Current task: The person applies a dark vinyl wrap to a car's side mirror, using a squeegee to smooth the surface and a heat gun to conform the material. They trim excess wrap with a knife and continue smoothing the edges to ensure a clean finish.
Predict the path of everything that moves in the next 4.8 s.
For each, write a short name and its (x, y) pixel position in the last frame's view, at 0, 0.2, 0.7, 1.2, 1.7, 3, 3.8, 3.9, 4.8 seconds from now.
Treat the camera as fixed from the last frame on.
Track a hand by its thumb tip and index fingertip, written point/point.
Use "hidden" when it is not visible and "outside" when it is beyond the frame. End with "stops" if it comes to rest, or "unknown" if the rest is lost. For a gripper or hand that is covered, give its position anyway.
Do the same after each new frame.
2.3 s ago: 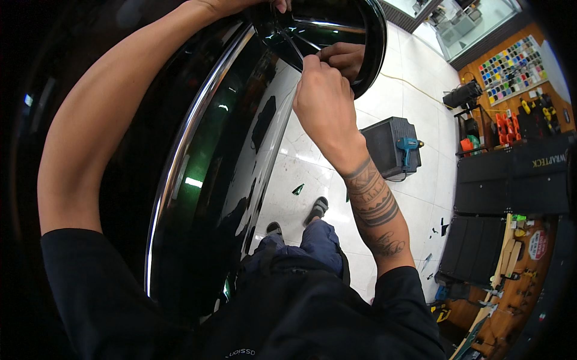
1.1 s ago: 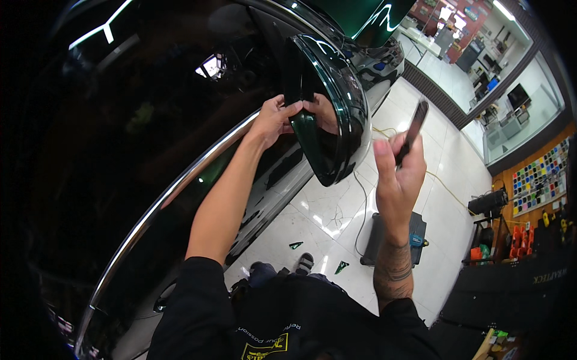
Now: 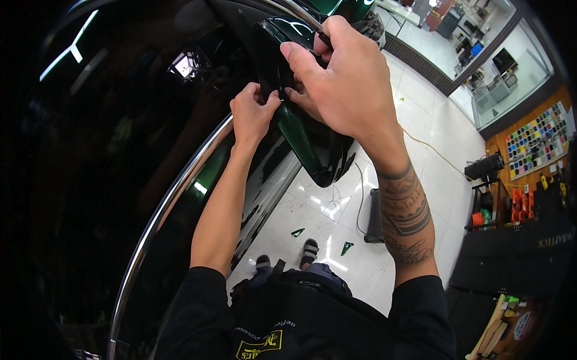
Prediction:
slim snap-off knife: (311, 22) (311, 22) (314, 24) (312, 25) (315, 27) (315, 25) (319, 31) (319, 33) (319, 24)
left hand: (276, 90)/(268, 94) (274, 91)/(265, 97) (279, 89)/(264, 98) (273, 83)/(266, 87) (278, 78)/(260, 84) (275, 85)/(263, 89) (279, 86)/(262, 92) stops

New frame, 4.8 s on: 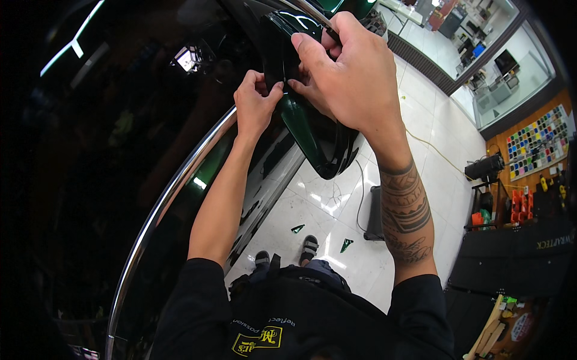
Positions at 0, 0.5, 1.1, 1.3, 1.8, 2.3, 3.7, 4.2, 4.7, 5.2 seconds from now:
slim snap-off knife: (321, 20) (320, 21) (324, 20) (322, 15) (323, 17) (323, 13) (328, 8) stops
left hand: (282, 82)/(265, 87) (282, 80)/(268, 85) (279, 73)/(267, 82) (279, 78)/(266, 82) (280, 70)/(265, 82) (279, 75)/(264, 81) (292, 111)/(292, 77) (292, 111)/(290, 74) (292, 110)/(289, 72) (292, 112)/(291, 78)
right hand: (299, 42)/(330, 51) (297, 46)/(325, 51) (300, 34)/(330, 44) (300, 37)/(328, 45) (302, 31)/(331, 42) (299, 30)/(328, 42) (306, 25)/(340, 42) (308, 25)/(342, 42) (308, 29)/(337, 41) (311, 19)/(342, 36)

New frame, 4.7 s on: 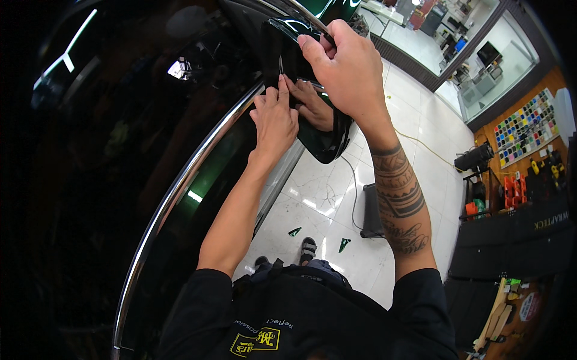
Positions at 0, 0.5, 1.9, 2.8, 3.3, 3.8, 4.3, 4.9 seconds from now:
slim snap-off knife: (317, 23) (320, 22) (301, 99) (294, 101) stops
left hand: (287, 112)/(283, 79) (287, 114)/(284, 84) (309, 130)/(298, 85) (310, 133)/(310, 103) (303, 123)/(309, 109) (301, 124)/(307, 108) (279, 106)/(287, 88) (281, 78)/(282, 69)
right hand: (301, 42)/(325, 51) (304, 34)/(328, 46) (297, 111)/(301, 106) (293, 112)/(297, 117) (290, 115)/(296, 116) (287, 120)/(294, 115) stops

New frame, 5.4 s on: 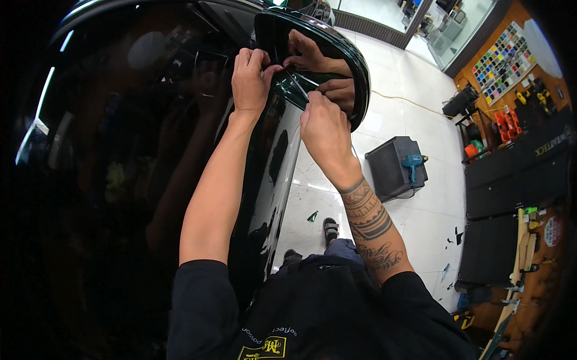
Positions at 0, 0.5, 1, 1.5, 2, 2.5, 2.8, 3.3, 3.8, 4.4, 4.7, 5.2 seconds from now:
slim snap-off knife: (303, 92) (311, 111) (328, 124) (327, 123) (305, 104) (314, 114) (305, 113) (311, 115) (302, 93) (295, 89) (299, 89) (292, 89)
left hand: (278, 67)/(267, 61) (272, 93)/(272, 76) (271, 83)/(270, 70) (272, 89)/(275, 75) (269, 86)/(281, 74) (272, 77)/(282, 73) (281, 79)/(287, 73) (271, 76)/(282, 65) (264, 60)/(281, 57) (262, 54)/(278, 53) stops
right hand: (310, 109)/(312, 100) (320, 131)/(323, 119) (337, 144)/(337, 129) (336, 145)/(337, 129) (316, 134)/(317, 114) (324, 140)/(323, 121) (320, 139)/(318, 120) (326, 137)/(326, 128) (313, 118)/(315, 111) (305, 107)/(308, 102) (305, 107)/(308, 100) (303, 107)/(303, 101)

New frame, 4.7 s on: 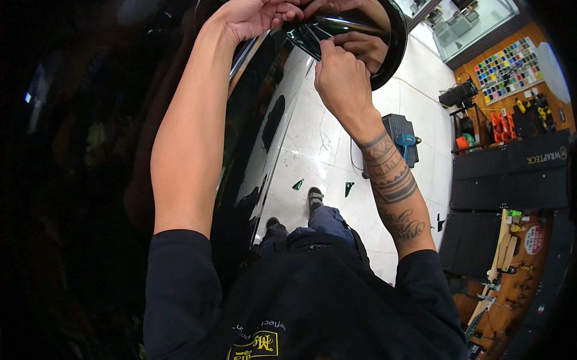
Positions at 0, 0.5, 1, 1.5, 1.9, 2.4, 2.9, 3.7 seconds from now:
slim snap-off knife: (316, 38) (309, 37) (309, 29) (313, 35) (321, 40) (335, 67) (443, 104) (435, 87)
left hand: outside/(297, 2) outside/(296, 2) outside/(298, 0) outside/(298, 1) outside/(299, 2) (287, 3)/(296, 3) (291, 35)/(283, 19) (283, 10)/(283, 11)
right hand: (321, 58)/(324, 51) (319, 57)/(319, 52) (323, 48)/(315, 38) (330, 49)/(323, 46) (337, 56)/(331, 54) (365, 102)/(353, 76) (456, 125)/(447, 111) (450, 105)/(439, 94)

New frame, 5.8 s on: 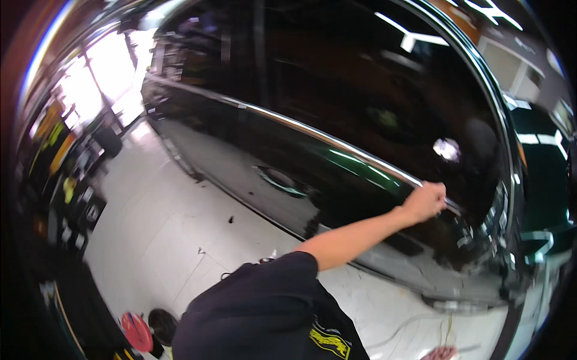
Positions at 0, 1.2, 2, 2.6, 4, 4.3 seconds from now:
slim snap-off knife: (463, 350) (529, 227) (531, 223) (532, 220) (478, 284) (478, 282)
dark green car side mirror: (485, 232) (481, 221) (484, 233) (487, 230) (482, 237) (481, 235)
left hand: (444, 204)/(440, 200) (484, 245)/(498, 213) (491, 223)/(489, 205) (484, 218)/(484, 203) (488, 210)/(501, 197) (469, 206)/(476, 197)
right hand: (455, 351)/(451, 346) (518, 238)/(507, 239) (524, 236)/(513, 237) (522, 233)/(511, 237) (457, 264)/(468, 275) (458, 260)/(465, 274)

